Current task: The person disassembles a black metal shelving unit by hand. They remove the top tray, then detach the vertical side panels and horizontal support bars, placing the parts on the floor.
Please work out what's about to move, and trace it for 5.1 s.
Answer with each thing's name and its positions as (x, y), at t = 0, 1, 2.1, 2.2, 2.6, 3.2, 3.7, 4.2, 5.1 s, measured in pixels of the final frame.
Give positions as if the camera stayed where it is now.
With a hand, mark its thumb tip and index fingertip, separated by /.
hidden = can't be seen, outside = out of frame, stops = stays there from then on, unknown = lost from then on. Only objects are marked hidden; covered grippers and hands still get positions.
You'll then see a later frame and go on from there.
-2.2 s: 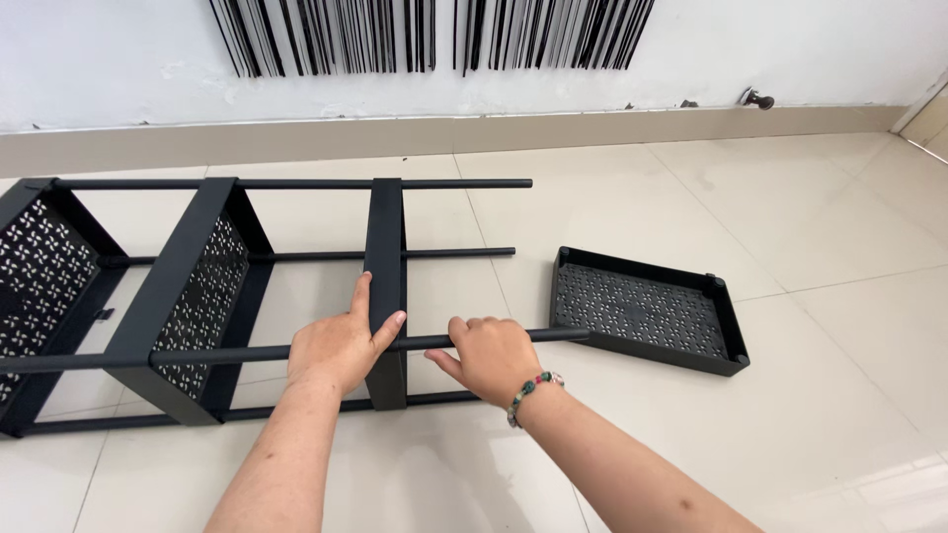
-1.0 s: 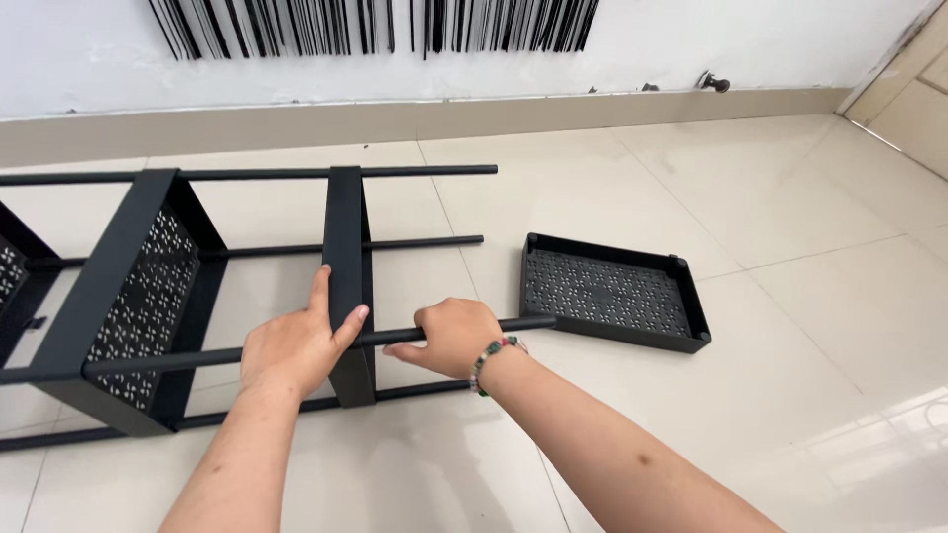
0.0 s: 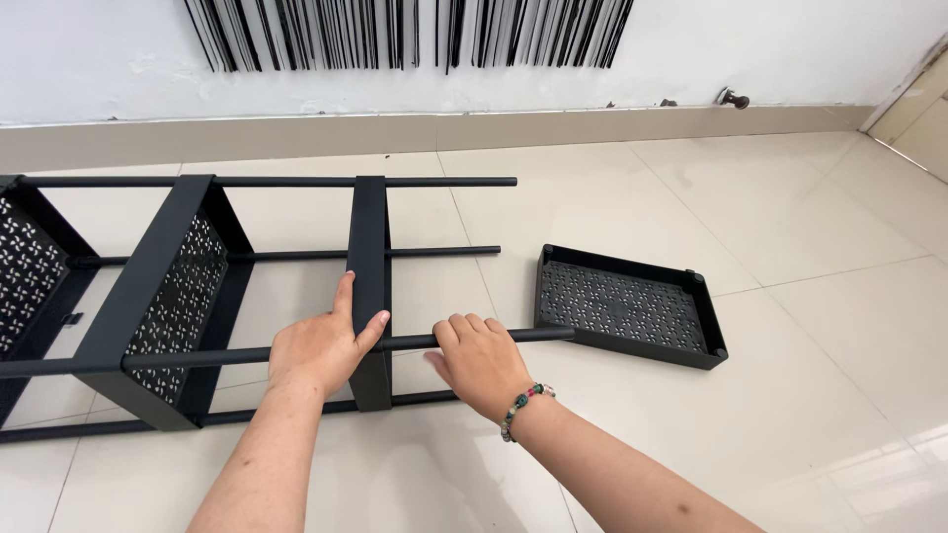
black metal shelving unit: (193, 303) (192, 306) (194, 306) (194, 305) (197, 305) (344, 283) (344, 283) (344, 283) (211, 301)
black support rod: (481, 338) (485, 345) (484, 342) (483, 342) (499, 356) (571, 317) (641, 303) (642, 279) (642, 279)
left hand: (386, 317)/(343, 276) (383, 322)/(343, 278) (384, 324)/(344, 276) (387, 323)/(347, 276) (385, 323)/(346, 279) (483, 306)/(480, 300) (558, 293)/(544, 290) (572, 284)/(564, 285) (394, 296)/(353, 309)
right hand: (428, 356)/(443, 338) (397, 363)/(445, 365) (417, 372)/(446, 363) (417, 362)/(440, 347) (442, 361)/(464, 368) (521, 327)/(523, 333) (702, 317)/(694, 304) (693, 332)/(685, 331) (395, 285)/(394, 287)

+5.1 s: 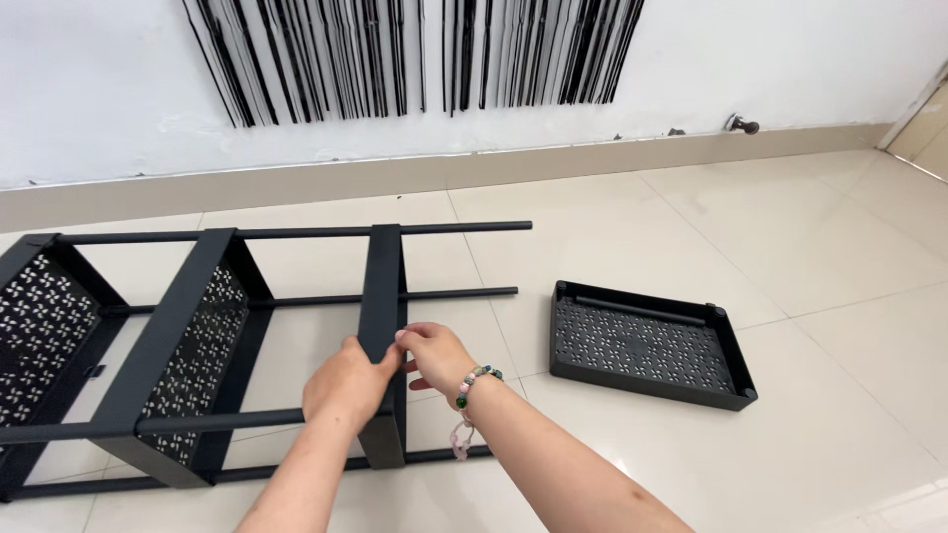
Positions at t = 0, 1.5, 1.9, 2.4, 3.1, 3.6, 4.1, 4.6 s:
black metal shelving unit: (215, 355) (198, 360) (182, 366) (189, 359) (184, 362) stops
black support rod: (467, 227) (527, 302) (528, 308) (525, 319) (517, 327) (525, 323) stops
black support rod: (462, 293) (487, 211) (505, 235) stops
left hand: (400, 348)/(358, 361) (390, 444)/(375, 419) (404, 325)/(394, 321) (418, 315)/(349, 285) (414, 317)/(347, 295) (410, 314)/(345, 303) stops
right hand: (400, 335)/(399, 336) (404, 440)/(417, 425) (445, 339)/(442, 321) (473, 360)/(478, 325) (429, 361)/(496, 352) (430, 369)/(464, 337) (425, 353)/(487, 363) (422, 373)/(484, 362)

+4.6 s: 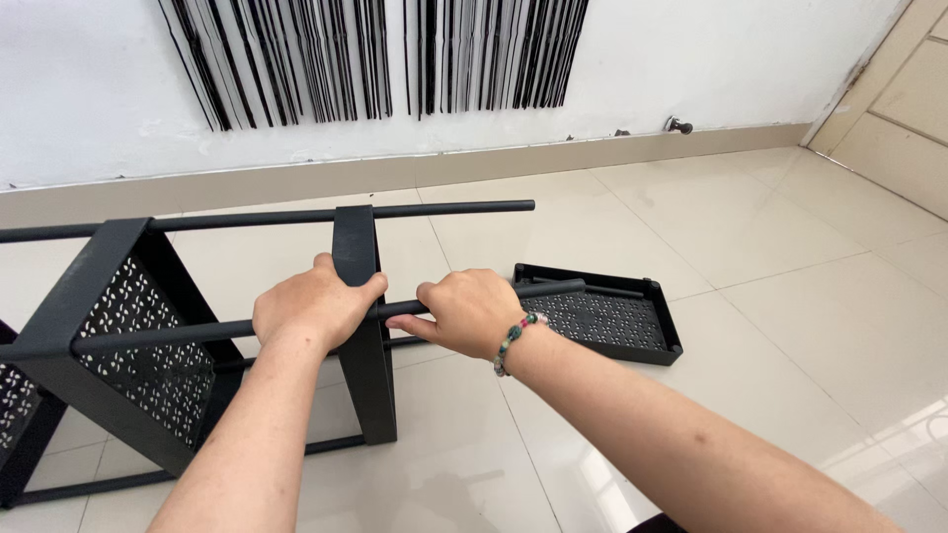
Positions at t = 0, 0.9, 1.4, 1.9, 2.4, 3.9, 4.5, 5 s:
right hand: (394, 327)/(446, 319) (393, 331)/(450, 329) (407, 326)/(434, 308) (397, 319)/(457, 325) (404, 333)/(450, 324) (436, 328)/(461, 310) (430, 322)/(456, 307) (415, 319)/(465, 331)

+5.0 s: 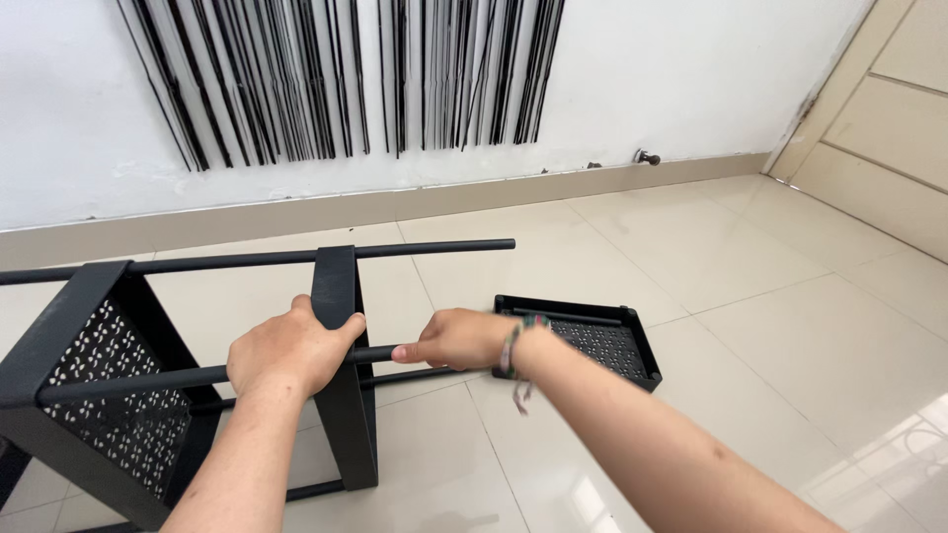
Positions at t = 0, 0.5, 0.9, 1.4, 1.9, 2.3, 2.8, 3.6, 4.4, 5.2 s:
black metal shelving unit: (145, 392) (149, 388) (152, 386) (153, 388) (153, 387) (149, 386) (150, 387) (148, 388) (145, 389) (301, 361)
black support rod: (462, 345) (468, 346) (470, 341) (468, 344) (471, 342) (470, 343) (470, 336) (470, 338) (492, 346) (594, 307)
left hand: (357, 329)/(304, 327) (361, 324)/(305, 325) (360, 326)/(303, 325) (358, 325)/(303, 325) (361, 324)/(304, 320) (358, 326)/(302, 326) (357, 323)/(304, 322) (356, 321)/(301, 320) (356, 325)/(298, 315) (492, 311)/(490, 305)
right hand: (393, 356)/(444, 366) (397, 367)/(424, 350) (385, 355)/(434, 366) (413, 359)/(428, 349) (431, 362)/(434, 340) (421, 363)/(435, 359) (418, 355)/(436, 335) (426, 354)/(439, 337) (459, 338)/(479, 364) (585, 325)/(588, 331)

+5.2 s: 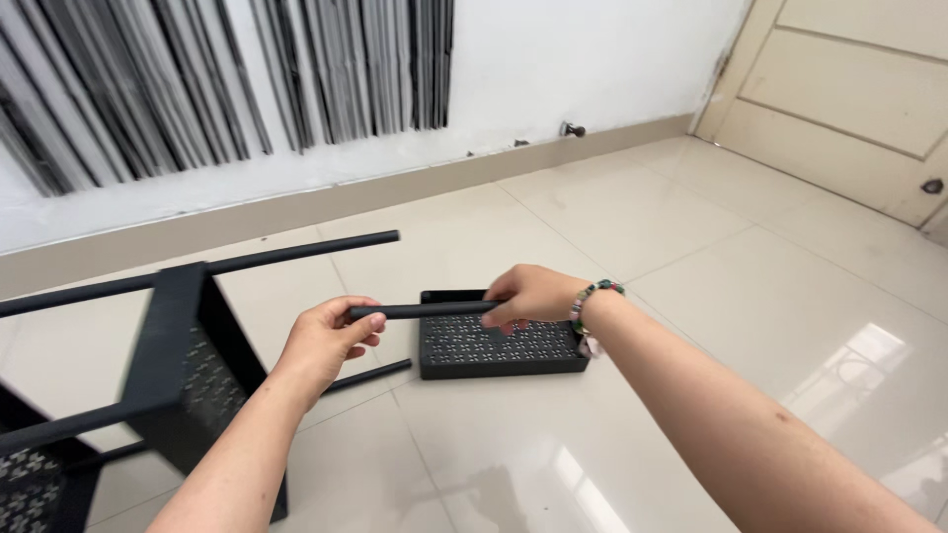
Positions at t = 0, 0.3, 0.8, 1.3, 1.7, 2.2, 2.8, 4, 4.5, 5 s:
black metal shelving unit: (141, 400) (141, 400) (141, 400) (141, 400) outside outside (30, 470) (36, 457) stops
black support rod: (459, 308) (496, 329) (502, 337) (459, 313) stops
black support rod: (305, 250) (305, 250) (305, 250) (305, 250) (305, 250) (322, 251) (364, 379) (365, 396) (359, 406) (358, 404)
left hand: (381, 318)/(381, 311) (445, 340)/(443, 332) (450, 340)/(432, 334) (396, 250)/(407, 240) (234, 336)/(128, 296) (198, 384)/(137, 345) (248, 467)/(214, 453) (263, 412)/(203, 416) (260, 420)/(202, 421) (238, 408)/(207, 421)
right hand: (485, 320)/(492, 325) (555, 327)/(551, 320) (559, 339)/(574, 326) (501, 304)/(498, 295) (353, 296)/(347, 280) (292, 278)/(292, 239) (336, 396)/(331, 386) (295, 431)/(347, 413) (281, 441)/(315, 421) (273, 427)/(327, 430)

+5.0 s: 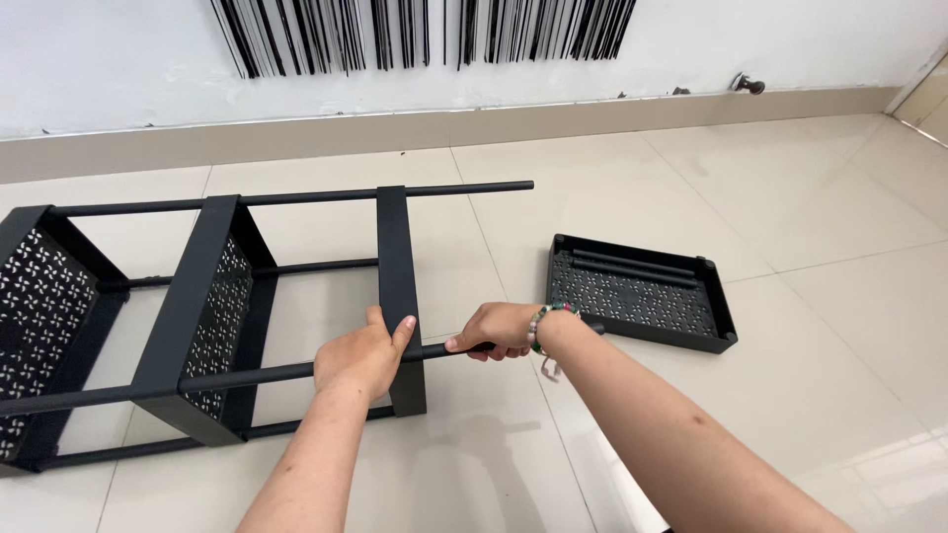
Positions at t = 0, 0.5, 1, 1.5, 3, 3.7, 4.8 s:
right hand: (442, 346)/(486, 360) (465, 350)/(467, 341) (465, 351)/(474, 340) (462, 353)/(476, 365) (453, 343)/(486, 360) (452, 344)/(487, 359) (465, 369)/(473, 345)

